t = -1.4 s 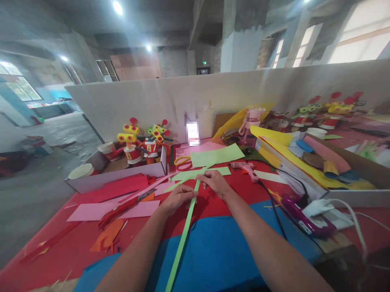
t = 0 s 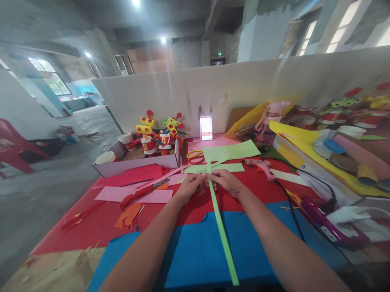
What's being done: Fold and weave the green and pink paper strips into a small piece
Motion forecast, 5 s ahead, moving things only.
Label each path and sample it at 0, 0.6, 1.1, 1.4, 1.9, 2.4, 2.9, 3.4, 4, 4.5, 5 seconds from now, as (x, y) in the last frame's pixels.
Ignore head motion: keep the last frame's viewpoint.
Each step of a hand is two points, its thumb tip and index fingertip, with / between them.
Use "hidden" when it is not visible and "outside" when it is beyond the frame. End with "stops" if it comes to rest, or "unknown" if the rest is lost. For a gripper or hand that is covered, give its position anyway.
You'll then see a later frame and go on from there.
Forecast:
long green paper strip: (218, 217) (221, 182) (219, 159) (227, 155) (224, 149) (224, 147) (223, 147) (222, 149) (230, 153) (227, 150) (243, 155)
left hand: (207, 173)/(206, 187) (191, 164)/(186, 166) (208, 177)/(204, 181) (211, 179)/(206, 183) (210, 178)/(205, 181) (210, 178)/(205, 181) (209, 176)/(205, 179) (211, 182)/(206, 184) (214, 191)/(209, 193) (202, 166)/(200, 173) (197, 159)/(199, 153)
right hand: (205, 176)/(208, 184) (207, 175)/(201, 175) (213, 162)/(208, 164) (217, 160)/(212, 164) (206, 177)/(204, 169) (205, 178)/(204, 169) (208, 176)/(206, 167) (210, 172)/(210, 166) (227, 155)/(230, 157) (211, 164)/(212, 170) (212, 166)/(214, 170)

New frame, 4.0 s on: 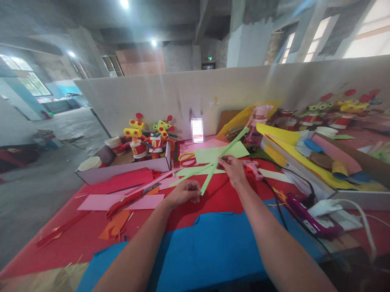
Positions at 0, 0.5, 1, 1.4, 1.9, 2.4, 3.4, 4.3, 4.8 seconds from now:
long green paper strip: (221, 156) (218, 153) (233, 157) (226, 151) (227, 151) (230, 150) (235, 144) (230, 143) (238, 145)
red and yellow handled scissors: (186, 158) (186, 158) (189, 156) (190, 161) (178, 151) (192, 176) (194, 179) stops
left hand: (205, 194)/(200, 196) (194, 169)/(192, 176) (189, 163)/(191, 156) (191, 163)/(190, 156) (172, 165)/(172, 151) (184, 185)/(190, 169) (187, 187)/(193, 174) stops
right hand: (217, 158)/(220, 160) (203, 167)/(203, 173) (203, 169)/(206, 172) (205, 166)/(208, 171) (210, 163)/(213, 168) (213, 161)/(215, 162) (210, 166)/(211, 159) (210, 165)/(211, 158) (216, 160)/(217, 156)

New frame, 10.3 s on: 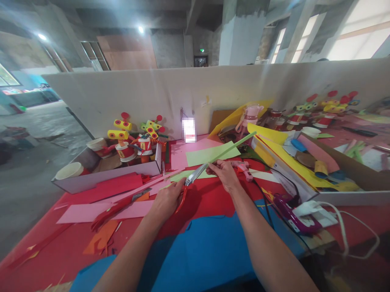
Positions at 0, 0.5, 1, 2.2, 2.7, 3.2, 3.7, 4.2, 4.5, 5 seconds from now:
long green paper strip: (224, 152) (223, 153) (225, 152) (212, 151) (201, 169) (179, 194) (162, 207) (203, 221) (207, 221) (214, 217)
long pink paper strip: (143, 187) (143, 187) (143, 187) (143, 187) (143, 187) (143, 187) (143, 187) (124, 191) (126, 171) (182, 186)
red and yellow handled scissors: (187, 184) (187, 184) (188, 183) (171, 168) stops
left hand: (179, 192)/(185, 180) (179, 193)/(185, 181) (179, 194)/(186, 180) (202, 180)/(195, 179) (196, 201)/(196, 215) (176, 175)/(179, 175) (163, 173)/(168, 175) (152, 180)/(155, 180) (138, 174)/(139, 177) (185, 186)/(186, 184)
right hand: (208, 163)/(208, 166) (205, 166)/(206, 168) (205, 166)/(207, 167) (199, 169)/(201, 173) (197, 175)/(197, 176) (178, 209)/(184, 211) (181, 197)/(182, 202) (194, 172)/(195, 180) (193, 174)/(194, 181) (197, 172)/(199, 172)

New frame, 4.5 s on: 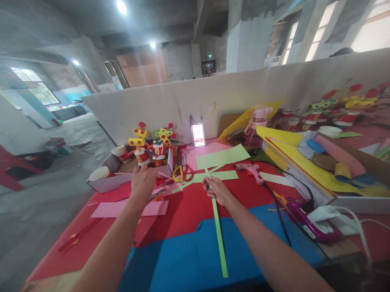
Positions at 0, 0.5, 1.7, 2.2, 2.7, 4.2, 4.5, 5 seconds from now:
long green paper strip: (217, 221) (224, 217) (234, 221) (228, 222) stops
long pink paper strip: (146, 173) (192, 187) (180, 223) (178, 228) (172, 233) (172, 239) stops
pink hot glue gun: (251, 170) (251, 170) (251, 170) (251, 167) (249, 160) (215, 176) stops
left hand: (154, 175)/(155, 178) (196, 188)/(197, 186) (198, 183)/(200, 188) (199, 184)/(200, 189) (197, 184)/(195, 188) stops
right hand: (203, 176)/(204, 183) (207, 174)/(208, 175) (207, 178)/(208, 182) (255, 176)/(258, 171) (251, 170)/(254, 165) (216, 188)/(215, 180) stops

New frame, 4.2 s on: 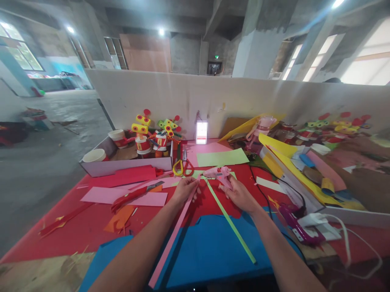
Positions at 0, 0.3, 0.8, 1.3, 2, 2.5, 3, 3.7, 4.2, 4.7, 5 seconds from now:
long pink paper strip: (176, 230) (176, 230) (176, 229) (176, 229) (176, 229) (176, 228) (176, 228) (175, 226) (173, 222) stops
pink hot glue gun: (221, 174) (221, 174) (220, 174) (221, 173) (221, 173) (220, 173) (222, 173) (224, 173) (241, 173) (249, 175) (251, 175)

